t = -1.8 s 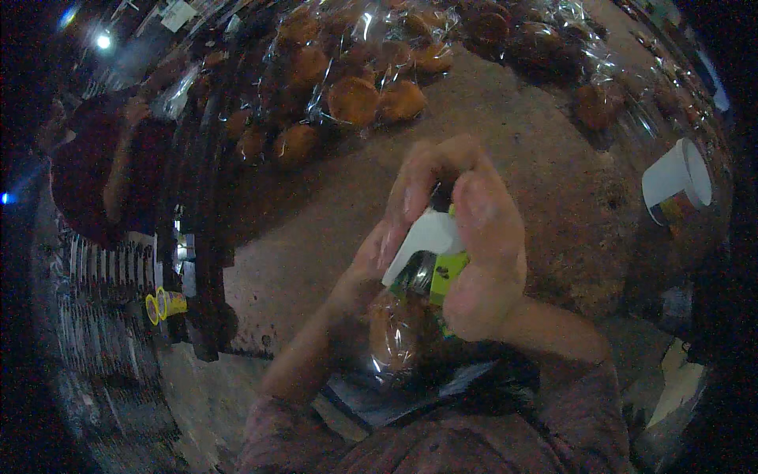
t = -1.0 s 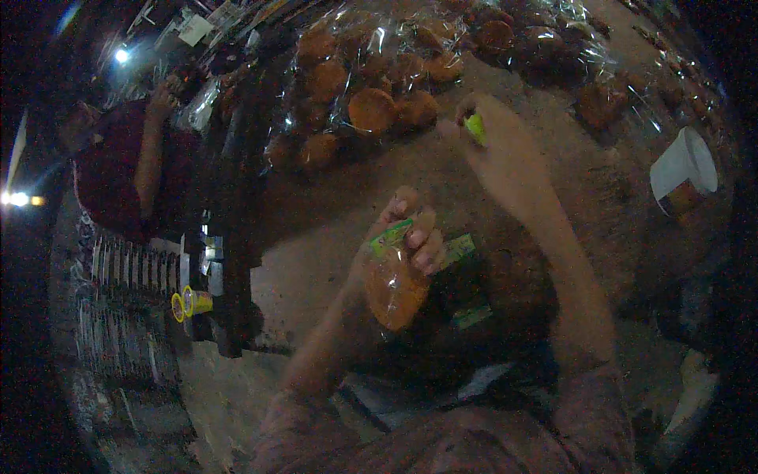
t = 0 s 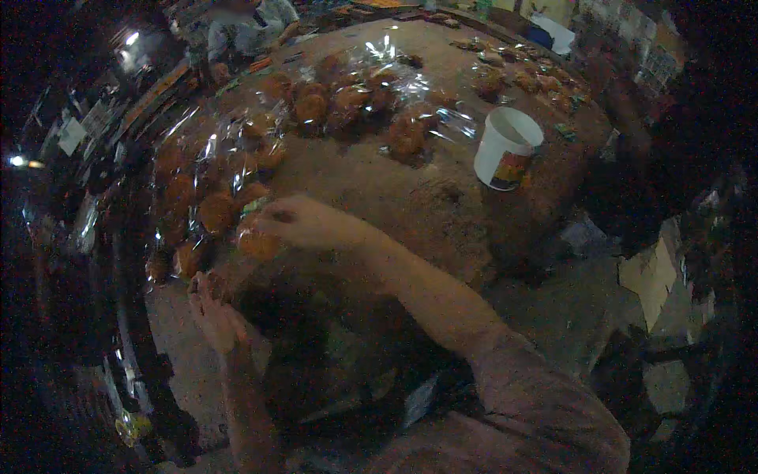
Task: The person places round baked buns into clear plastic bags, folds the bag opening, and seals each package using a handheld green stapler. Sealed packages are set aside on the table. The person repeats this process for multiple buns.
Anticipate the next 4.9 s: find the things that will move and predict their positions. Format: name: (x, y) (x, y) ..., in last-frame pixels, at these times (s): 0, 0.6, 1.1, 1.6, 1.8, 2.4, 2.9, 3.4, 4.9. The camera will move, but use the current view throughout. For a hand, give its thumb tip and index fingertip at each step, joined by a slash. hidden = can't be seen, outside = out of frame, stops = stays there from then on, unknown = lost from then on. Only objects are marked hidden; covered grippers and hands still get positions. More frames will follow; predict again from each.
bun in clear plastic bag: (252, 196) (252, 196) (252, 196) (252, 196) (260, 196) (206, 287) (216, 312) (225, 299) (196, 306)
left hand: (212, 280)/(202, 269) (200, 280)/(203, 273) (205, 273)/(216, 272) (220, 250)/(235, 255) (224, 248)/(240, 253) (250, 252)/(259, 241) (243, 256)/(254, 241) (227, 268)/(253, 247) (232, 263)/(200, 242)
right hand: (259, 231)/(257, 226) (285, 160)/(326, 108) (284, 235)/(297, 220) (274, 161)/(283, 148) (274, 167)/(286, 152) (269, 196)/(269, 196) (269, 223)/(276, 227) (267, 201)/(270, 215) (235, 251)/(235, 241)

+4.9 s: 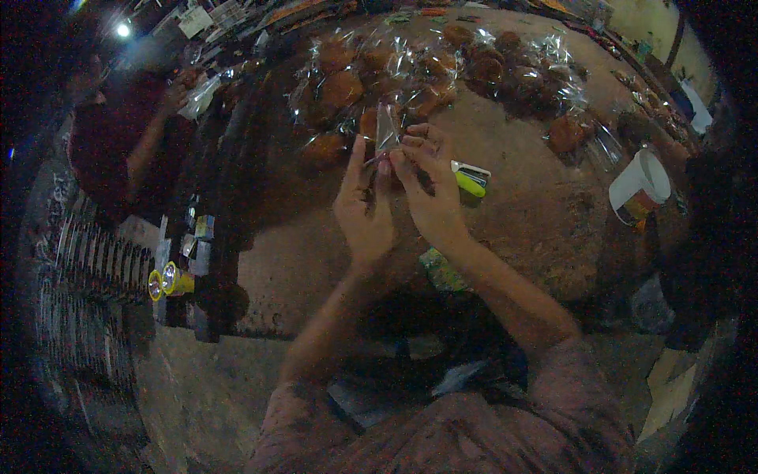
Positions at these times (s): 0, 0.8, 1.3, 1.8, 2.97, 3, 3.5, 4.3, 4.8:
bun in clear plastic bag: (386, 178) (392, 177) (402, 185) (406, 188) (402, 195) (403, 190) (330, 213) (361, 227) (374, 216)
left hand: (385, 167)/(357, 136) (388, 164)/(389, 152) (388, 159)/(396, 159) (382, 162)/(365, 145) (386, 169)/(368, 155) (386, 168)/(363, 154) (375, 159)/(356, 157) (384, 165)/(367, 164) (388, 170)/(372, 169)
right hand: (396, 157)/(393, 150) (404, 153)/(398, 134) (402, 167)/(392, 150) (401, 162)/(396, 150) (404, 166)/(404, 157) (403, 165)/(403, 156) (473, 265)/(465, 244) (480, 297)/(468, 283) (479, 271)/(472, 260)

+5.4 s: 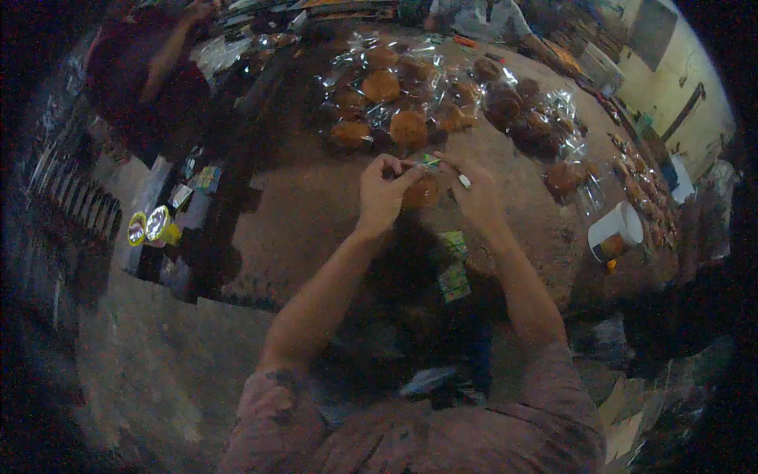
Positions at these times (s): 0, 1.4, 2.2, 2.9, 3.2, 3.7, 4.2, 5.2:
green and white stapler: (463, 180) (458, 183) (465, 173) (475, 173) (487, 166) (462, 176) (468, 165) (462, 183)
bun in clear plastic bag: (419, 190) (418, 195) (438, 197) (432, 196) (438, 207) (427, 206) (420, 201) (418, 246)
small green paper label: (428, 162) (422, 172) (431, 174) (439, 176) (445, 184) (432, 177) (422, 174) hidden
left hand: (415, 173)/(401, 175) (413, 176)/(395, 174) (444, 202)/(429, 202) (430, 182)/(417, 174) (434, 184)/(424, 175) (429, 180)/(421, 171) (411, 170)/(418, 175) (417, 194)/(434, 200)
right hand: (444, 171)/(441, 155) (457, 183)/(472, 163) (453, 149)/(452, 156) (465, 171)/(480, 167) (491, 139)/(486, 145) (440, 182)/(454, 173) (452, 156)/(456, 161) (465, 149)/(444, 162)

